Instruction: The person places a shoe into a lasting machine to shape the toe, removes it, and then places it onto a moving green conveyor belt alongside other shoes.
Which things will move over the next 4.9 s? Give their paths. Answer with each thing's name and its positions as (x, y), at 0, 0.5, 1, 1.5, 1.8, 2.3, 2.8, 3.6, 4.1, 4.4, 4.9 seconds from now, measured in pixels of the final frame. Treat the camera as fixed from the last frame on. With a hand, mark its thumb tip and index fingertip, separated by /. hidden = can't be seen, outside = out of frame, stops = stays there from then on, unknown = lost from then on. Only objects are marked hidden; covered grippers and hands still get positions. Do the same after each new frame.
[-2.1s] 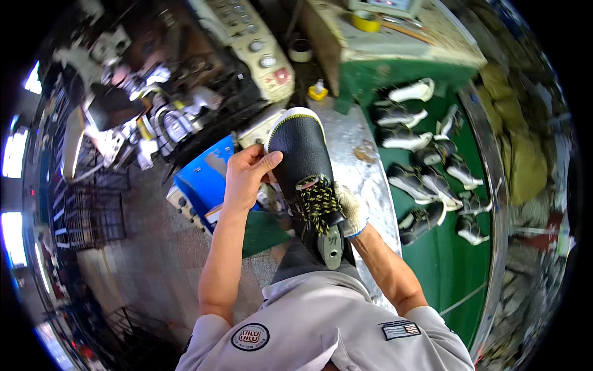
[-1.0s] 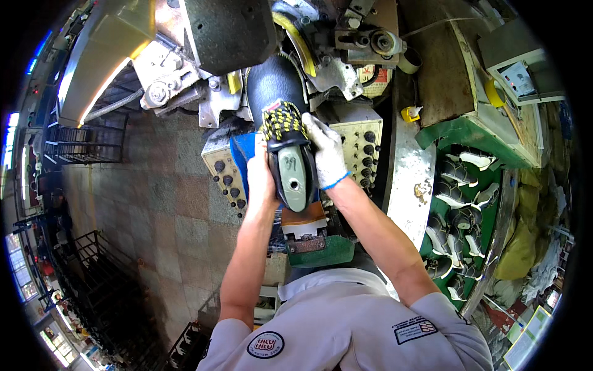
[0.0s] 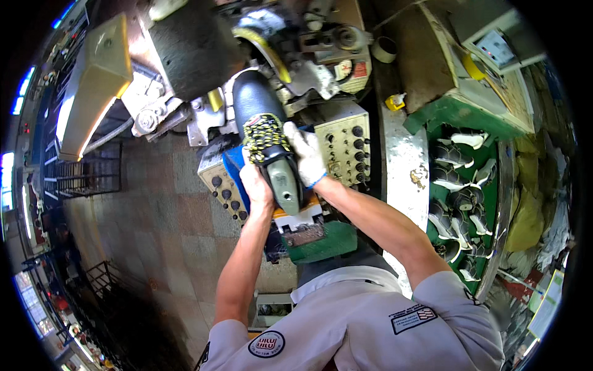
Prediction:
black shoe with yellow-flecked laces: (266, 141) (348, 174) (348, 174) (348, 174) (314, 164) (245, 160) (261, 203) (278, 244) stops
black shoe with yellow-flecked laces: (469, 270) (469, 270) (468, 273) (483, 263) (463, 219) (335, 212) (281, 162) (271, 140) (260, 139) (272, 137) (272, 137)
left hand: (245, 156)/(259, 145) (255, 152)/(228, 148) (380, 160)/(362, 156) (252, 169)/(237, 161) (286, 169)/(264, 158) (263, 186)/(239, 160) (257, 153)/(243, 134) (247, 147)/(267, 136) (238, 150)/(254, 143) (245, 146)/(263, 136) (254, 147)/(263, 137)
right hand: (288, 124)/(278, 139) (425, 244)/(420, 243) (464, 268)/(453, 278) (473, 273)/(473, 259) (445, 223)/(427, 216) (365, 197)/(342, 187) (305, 143)/(292, 131) (287, 128)/(301, 107) (275, 114)/(285, 93) (291, 120)/(295, 104) (295, 126)/(284, 142)

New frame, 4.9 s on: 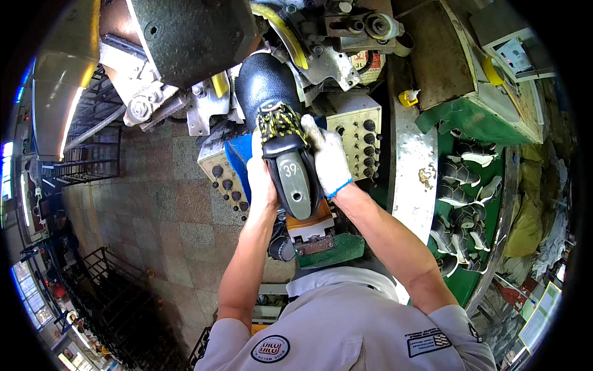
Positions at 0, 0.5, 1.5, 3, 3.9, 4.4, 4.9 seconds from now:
black shoe with yellow-flecked laces: (281, 244) (281, 244) (262, 272) (429, 342) stops
black shoe with yellow-flecked laces: (280, 133) (281, 136) (282, 170) (282, 170) hidden hidden hidden
black shoe with yellow-flecked laces: (447, 265) (447, 265) (447, 265) (453, 259) (272, 137) (277, 136) (277, 135)
left hand: (257, 141)/(268, 129) (256, 139)/(284, 130) (268, 291)/(256, 268) (222, 200)/(211, 179) (241, 119)/(231, 108) (246, 139)/(272, 132) (259, 147)/(275, 134)
right hand: (304, 120)/(291, 136) (308, 122)/(296, 134) (359, 268)/(351, 225) (461, 272)/(453, 253) (292, 115)/(282, 111) (298, 114)/(287, 118) (298, 122)/(288, 134)

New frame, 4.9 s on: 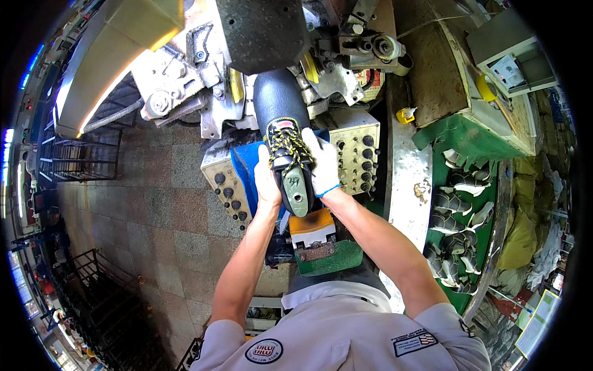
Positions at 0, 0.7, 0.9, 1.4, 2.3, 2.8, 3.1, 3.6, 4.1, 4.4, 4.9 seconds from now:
black shoe with yellow-flecked laces: hidden hidden (287, 246) (268, 232) (422, 284) (438, 284) (440, 325) (440, 325) hidden hidden hidden
black shoe with yellow-flecked laces: (286, 141) (288, 165) (288, 165) (288, 165) (288, 165) (288, 165) hidden hidden hidden hidden hidden
black shoe with yellow-flecked laces: (434, 262) (434, 262) (434, 262) (434, 262) (434, 262) (434, 262) (434, 262) (445, 272) (354, 201) (298, 160) (285, 142)
left hand: (267, 152)/(282, 142) (304, 223)/(286, 208) (299, 219)/(287, 207) (284, 258)/(266, 255) (448, 253)/(443, 248) (459, 256)/(452, 247) (411, 257)/(407, 249) (408, 244)/(404, 238) (319, 164)/(310, 159) (258, 147)/(246, 134) (252, 135)/(281, 140)
right hand: (305, 132)/(294, 143) (401, 193)/(399, 182) (391, 191)/(390, 179) (391, 214)/(389, 193) (438, 287)/(433, 253) (454, 269)/(450, 255) (431, 291)/(429, 302) (442, 282)/(437, 265) (372, 191)/(356, 183) (317, 145)/(308, 137) (306, 129)/(296, 125)

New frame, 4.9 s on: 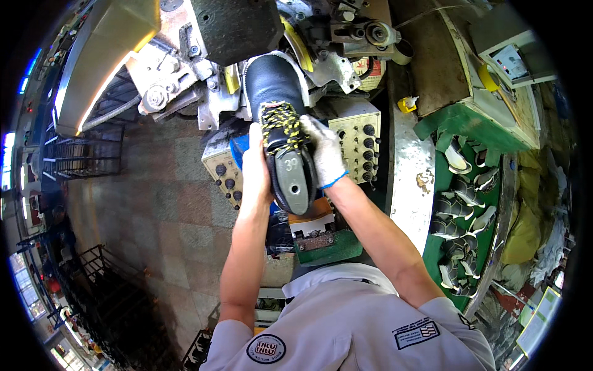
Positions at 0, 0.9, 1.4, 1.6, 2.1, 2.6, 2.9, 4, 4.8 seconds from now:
black shoe with yellow-flecked laces: hidden hidden hidden hidden (292, 185) (262, 207) (345, 209) (434, 299) (434, 299)
black shoe with yellow-flecked laces: (282, 133) (282, 131) (283, 136) (284, 134) (282, 249) stops
black shoe with yellow-flecked laces: (459, 249) (459, 249) (459, 249) (459, 249) (459, 249) (459, 249) (459, 249) (461, 255) (413, 224)
left hand: (250, 127)/(279, 130) (254, 125)/(279, 126) (256, 130)/(282, 132) (257, 131)/(284, 132) (303, 198)/(276, 197) (281, 246)/(233, 234) (350, 240)/(345, 216) (238, 140)/(219, 132) (387, 156)/(374, 158)
right hand: (303, 119)/(294, 115) (302, 116)/(297, 116) (302, 119)/(296, 127) (309, 120)/(299, 124) (397, 185)/(396, 173) (327, 248)/(333, 204) (407, 226)/(385, 188) (455, 257)/(453, 258) (413, 206)/(393, 193)

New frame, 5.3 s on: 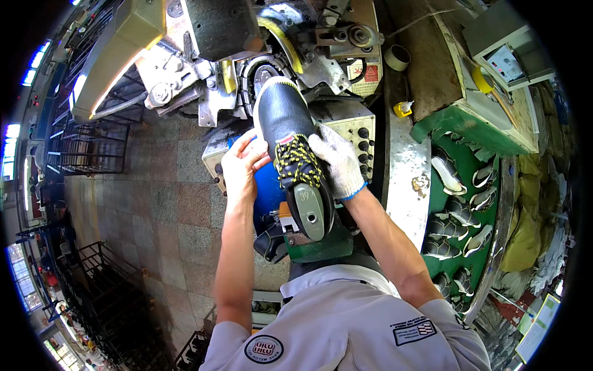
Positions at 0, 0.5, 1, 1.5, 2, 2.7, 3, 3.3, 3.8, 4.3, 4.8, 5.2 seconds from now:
black shoe with yellow-flecked laces: (269, 245) (269, 245) (269, 245) (269, 245) (275, 247) (403, 232) (455, 270) (432, 319) (399, 337) stops
black shoe with yellow-flecked laces: (293, 158) (277, 132) (277, 128) (278, 131) (276, 252) stops
black shoe with yellow-flecked laces: (439, 294) (439, 294) (439, 294) (439, 294) (439, 294) (439, 294) (439, 294) (439, 294) (433, 298) (444, 226) (318, 162) (279, 127)
left hand: (263, 145)/(258, 132) (254, 135)/(279, 129) (252, 128)/(280, 128) (259, 132)/(277, 127) (293, 217)/(298, 212) (388, 265)/(390, 235) (406, 192)/(403, 176) (313, 152)/(293, 127) (295, 112)/(283, 99) (346, 174)/(347, 152) (276, 147)/(267, 135) (253, 134)/(253, 129)
right hand: (311, 139)/(307, 125) (293, 108)/(289, 110) (296, 104)/(288, 113) (300, 108)/(293, 128) (376, 176)/(371, 167) (408, 230)/(405, 190) (464, 262)/(465, 240) (455, 308)/(449, 310) (438, 294)/(432, 299) (453, 234)/(448, 223) (340, 148)/(324, 137) (298, 110)/(290, 111)

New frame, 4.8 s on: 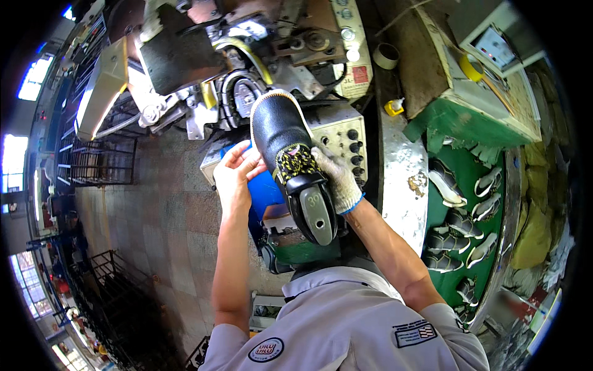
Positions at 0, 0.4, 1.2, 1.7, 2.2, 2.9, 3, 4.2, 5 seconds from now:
black shoe with yellow-flecked laces: (271, 255) (271, 255) (271, 255) (271, 255) (282, 256) (303, 274) (336, 263) (458, 303) hidden
black shoe with yellow-flecked laces: (293, 165) (255, 135) (247, 134) (250, 139) (256, 151) (256, 151) (256, 151) hidden hidden
black shoe with yellow-flecked laces: (443, 262) (443, 262) (443, 262) (443, 262) (443, 262) (443, 262) (443, 262) (453, 268) (266, 153)
left hand: (256, 154)/(250, 143) (238, 143)/(239, 138) (233, 139)/(262, 139) (239, 141)/(265, 138) (286, 212)/(279, 210) (258, 247)/(270, 216) (294, 230)/(294, 207) (246, 168)/(239, 161) (239, 148)/(229, 136)
right hand: (313, 150)/(303, 141) (274, 118)/(268, 119) (273, 117)/(265, 123) (278, 119)/(272, 136) (367, 168)/(364, 160) (325, 237)/(306, 213) (350, 227)/(327, 212) (453, 276)/(446, 258) (285, 136)/(275, 136)

